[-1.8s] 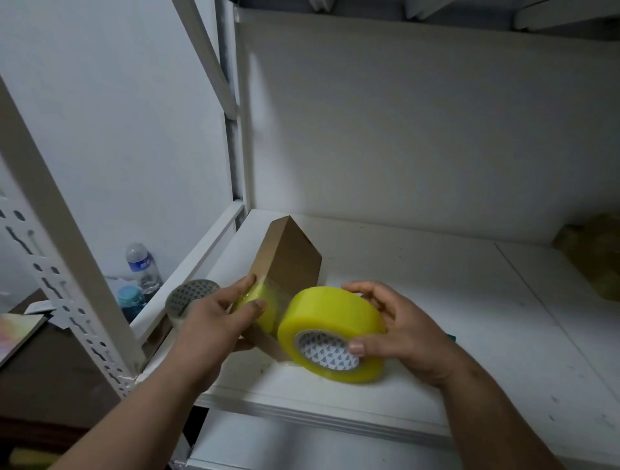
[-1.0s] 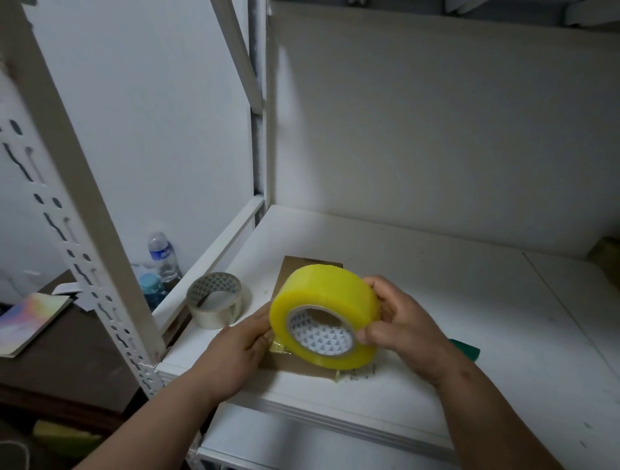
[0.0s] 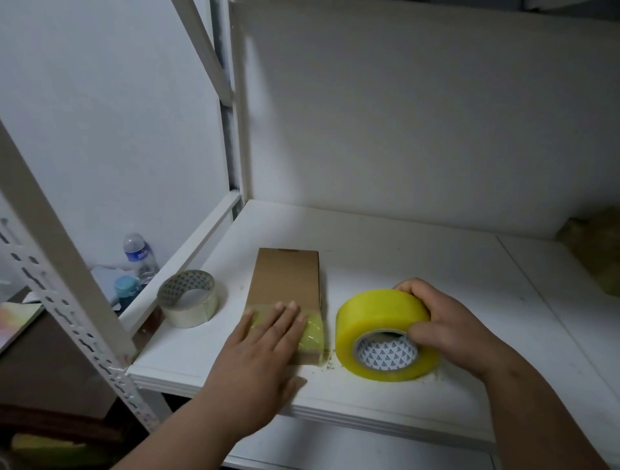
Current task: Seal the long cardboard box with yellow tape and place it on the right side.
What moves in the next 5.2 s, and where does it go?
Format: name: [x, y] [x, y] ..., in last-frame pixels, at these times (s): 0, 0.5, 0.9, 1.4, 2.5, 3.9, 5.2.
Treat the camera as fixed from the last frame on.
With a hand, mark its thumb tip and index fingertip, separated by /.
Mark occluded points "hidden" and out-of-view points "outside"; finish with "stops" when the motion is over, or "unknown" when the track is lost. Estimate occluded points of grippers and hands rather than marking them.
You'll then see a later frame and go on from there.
long flat cardboard box: [285, 302] [285, 297] [311, 275] [326, 257] [328, 264] stops
yellow tape roll: [387, 335] [383, 340] [360, 346] [324, 326] [320, 336] [320, 336] [319, 350]
green utility knife: [413, 332] [413, 332] [413, 332] [413, 332] [413, 332] [335, 270] [385, 304]
left hand: [297, 379]/[296, 325] [296, 348]/[301, 317] [277, 309]/[302, 289] [293, 287]/[305, 263] [306, 273]/[308, 299] [307, 275]/[317, 286] [311, 301]/[320, 300]
right hand: [408, 336]/[387, 301] [400, 353]/[385, 309] [348, 345]/[356, 307] [320, 300]/[332, 284] [352, 293]/[348, 284] [337, 265]/[331, 273] [390, 298]/[383, 300]

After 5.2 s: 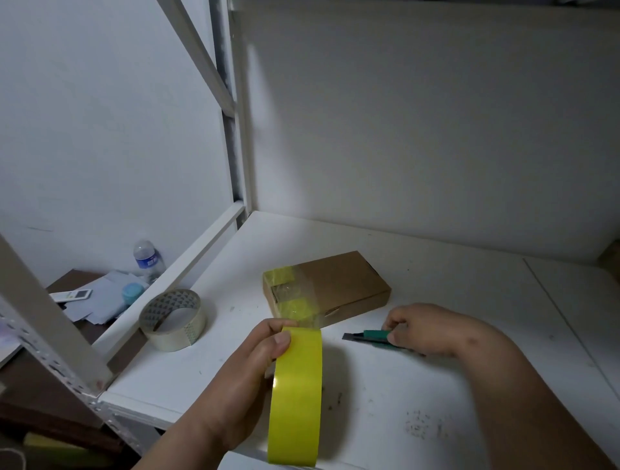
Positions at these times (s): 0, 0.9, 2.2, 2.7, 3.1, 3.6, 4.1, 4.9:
yellow tape roll: [295, 395] [291, 417] outside outside outside outside outside outside
green utility knife: [384, 337] [398, 362] stops
left hand: [290, 338]/[304, 335] [287, 378]/[303, 343] outside/[177, 437] outside/[134, 451] outside/[149, 447] [187, 461]/[158, 448] outside [293, 312]/[267, 276]
right hand: [389, 332]/[381, 333] [298, 329]/[305, 343] [208, 391]/[210, 406] [196, 410]/[206, 416] [198, 404]/[214, 397] [196, 406]/[214, 403] [226, 393]/[218, 389] [385, 318]/[378, 277]

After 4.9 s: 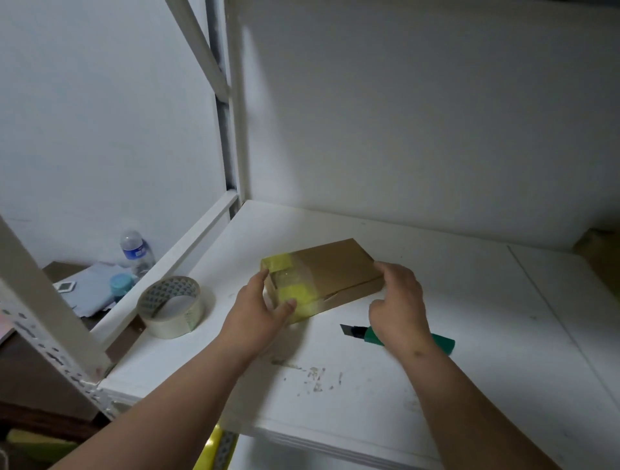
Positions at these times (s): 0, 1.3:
long flat cardboard box: [324, 278] outside
left hand: [294, 297]/[267, 263] [602, 312]/[560, 275]
right hand: [383, 302]/[376, 263] outside

